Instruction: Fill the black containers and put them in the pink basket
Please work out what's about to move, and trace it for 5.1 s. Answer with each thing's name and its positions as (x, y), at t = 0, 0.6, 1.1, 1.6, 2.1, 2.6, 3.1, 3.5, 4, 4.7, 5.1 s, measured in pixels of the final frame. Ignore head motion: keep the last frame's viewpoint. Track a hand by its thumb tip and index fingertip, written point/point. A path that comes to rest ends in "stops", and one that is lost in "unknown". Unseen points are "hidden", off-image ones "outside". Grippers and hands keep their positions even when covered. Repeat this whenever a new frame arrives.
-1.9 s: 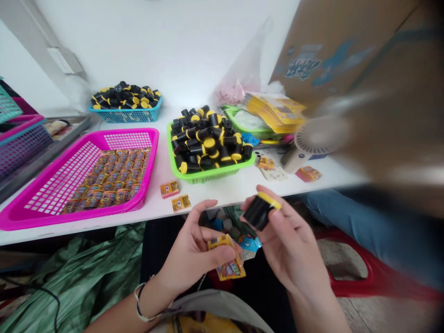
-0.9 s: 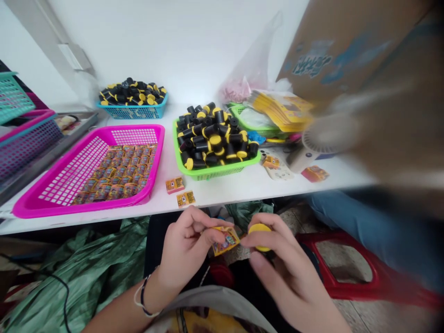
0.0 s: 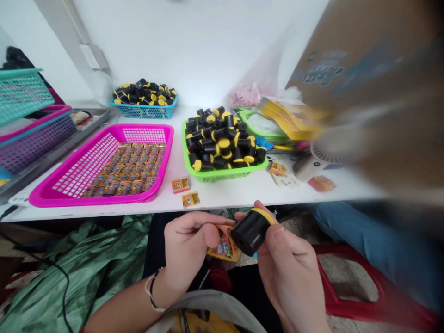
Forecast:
black container with yellow lid: (252, 230) (257, 228) (246, 237) (241, 229) (233, 252) (232, 247) (234, 250) (225, 243) (90, 187) (96, 190) (96, 190)
yellow printed label sleeve: (223, 244) (227, 240) (231, 241) (235, 234) hidden hidden hidden (219, 252) (91, 188) (96, 190) (96, 190)
left hand: (223, 219)/(223, 223) (249, 255)/(236, 223) (247, 259)/(238, 208) (252, 246)/(217, 186) (273, 307)/(255, 235) (260, 274)/(236, 206) (269, 288)/(246, 206) (239, 265)/(239, 221) (101, 179)/(99, 181) (151, 192)/(160, 187) (188, 215)/(203, 206)
right hand: (269, 227)/(248, 220) (261, 231)/(259, 213) (254, 246)/(255, 222) (241, 257)/(247, 214) (231, 274)/(233, 255) (248, 267)/(229, 257) (248, 270)/(236, 255) (233, 256)/(219, 246) unknown

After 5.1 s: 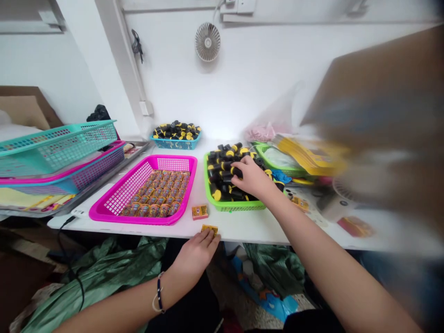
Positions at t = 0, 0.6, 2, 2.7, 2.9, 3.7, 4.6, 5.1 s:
black container with yellow lid: (237, 172) (280, 232) (279, 278) (260, 268) (263, 273) (257, 287) (256, 282) (257, 282)
yellow printed label sleeve: (210, 230) (213, 231) (255, 282) (251, 270) (255, 278) (256, 298) (249, 283) (249, 282)
left hand: (205, 245)/(220, 236) (205, 227)/(213, 224) (263, 296)/(246, 237) (267, 286)/(241, 236) (273, 297)/(247, 241) (290, 329)/(267, 252) (247, 277)/(258, 245) (239, 276)/(254, 241)
right hand: (234, 174)/(230, 166) (277, 236)/(289, 225) (279, 296)/(291, 284) (259, 301)/(268, 263) (261, 295)/(272, 268) (256, 312)/(263, 275) (257, 297)/(256, 268) (262, 294)/(259, 270)

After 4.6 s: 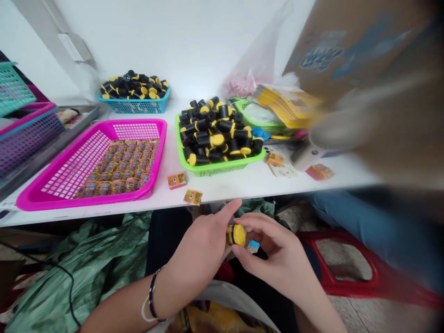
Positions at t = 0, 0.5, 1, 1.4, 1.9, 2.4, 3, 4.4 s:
black container with yellow lid: (234, 235) (236, 234) (237, 233) (237, 232) (228, 237) (223, 247) (224, 248) (227, 241)
yellow printed label sleeve: (228, 237) (228, 235) (229, 235) (229, 241) (225, 244) (225, 275) (220, 282) hidden
left hand: (227, 231)/(237, 202) (220, 232)/(233, 199) (215, 228)/(227, 201) (234, 237)/(235, 202) (259, 258)/(255, 216) (260, 270)/(256, 215) (262, 279)/(253, 206) (254, 272)/(239, 211)
right hand: (235, 247)/(234, 224) (240, 243)/(237, 225) (238, 241)/(238, 229) (231, 244)/(235, 221) (230, 265)/(231, 234) (239, 267)/(227, 239) (232, 268)/(226, 254) (238, 267)/(227, 250)

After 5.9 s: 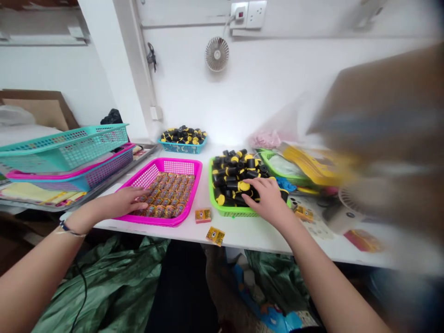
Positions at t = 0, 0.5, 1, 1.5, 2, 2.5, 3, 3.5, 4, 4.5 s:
black container with yellow lid: (249, 189) (280, 211) (300, 291) (295, 269) (277, 255) (268, 264) (264, 270) (257, 273) (255, 276) (249, 263)
yellow printed label sleeve: (215, 236) (218, 237) (221, 234) (252, 276) (256, 270) (247, 272) (248, 275) (246, 276) (245, 279) (244, 271)
right hand: (247, 192)/(243, 185) (277, 218)/(283, 202) (295, 297)/(297, 281) (299, 275)/(304, 255) (282, 258)/(282, 243) (268, 278)/(277, 258) (269, 285)/(274, 268) (264, 282)/(262, 255) (261, 291)/(261, 260) (262, 277)/(259, 258)

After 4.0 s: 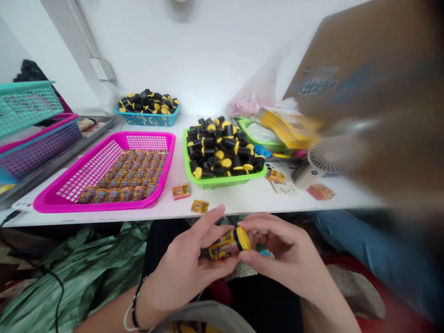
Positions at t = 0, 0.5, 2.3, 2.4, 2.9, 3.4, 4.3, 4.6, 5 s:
black container with yellow lid: (234, 242) (228, 232) (222, 266) (220, 265) (215, 271) (217, 281) (180, 207) (157, 161) (154, 174)
yellow printed label sleeve: (224, 247) (222, 240) hidden hidden hidden hidden (179, 208) (158, 162) (154, 175)
left hand: (232, 261)/(223, 206) (235, 246)/(211, 188) (266, 308)/(219, 204) (261, 300)/(218, 203) outside/(231, 204) outside/(241, 215) (192, 213)/(189, 203) (164, 167)/(160, 167) (159, 179)/(160, 174)
right hand: (239, 254)/(239, 227) (240, 242)/(237, 226) unknown

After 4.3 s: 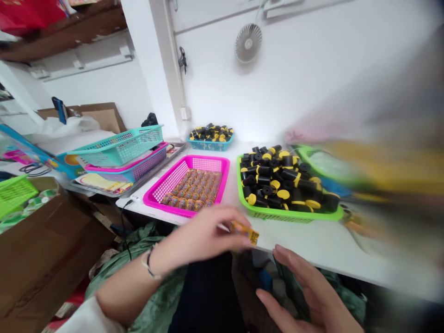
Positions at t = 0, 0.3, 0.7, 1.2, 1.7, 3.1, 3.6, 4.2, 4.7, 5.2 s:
black container with yellow lid: (239, 228) (216, 181) (211, 192) hidden hidden hidden hidden hidden hidden hidden
yellow printed label sleeve: (238, 228) (216, 182) (211, 193) hidden hidden hidden hidden hidden hidden hidden
black container with yellow lid: hidden hidden hidden (266, 197) (366, 322) (334, 278) (336, 284) (319, 281) (309, 281) (301, 284)
yellow printed label sleeve: (253, 237) (253, 237) (253, 237) (251, 235) (257, 235) (295, 273) (304, 284) (285, 276) (293, 288) (286, 282)
left hand: (252, 238)/(246, 227) (221, 188)/(216, 187) (215, 197)/(215, 193) (245, 245)/(256, 238) (254, 241)/(257, 242) (284, 268)/(295, 257) (291, 275)/(309, 265) (311, 304)/(304, 269) (301, 299)/(310, 287) outside/(295, 239)

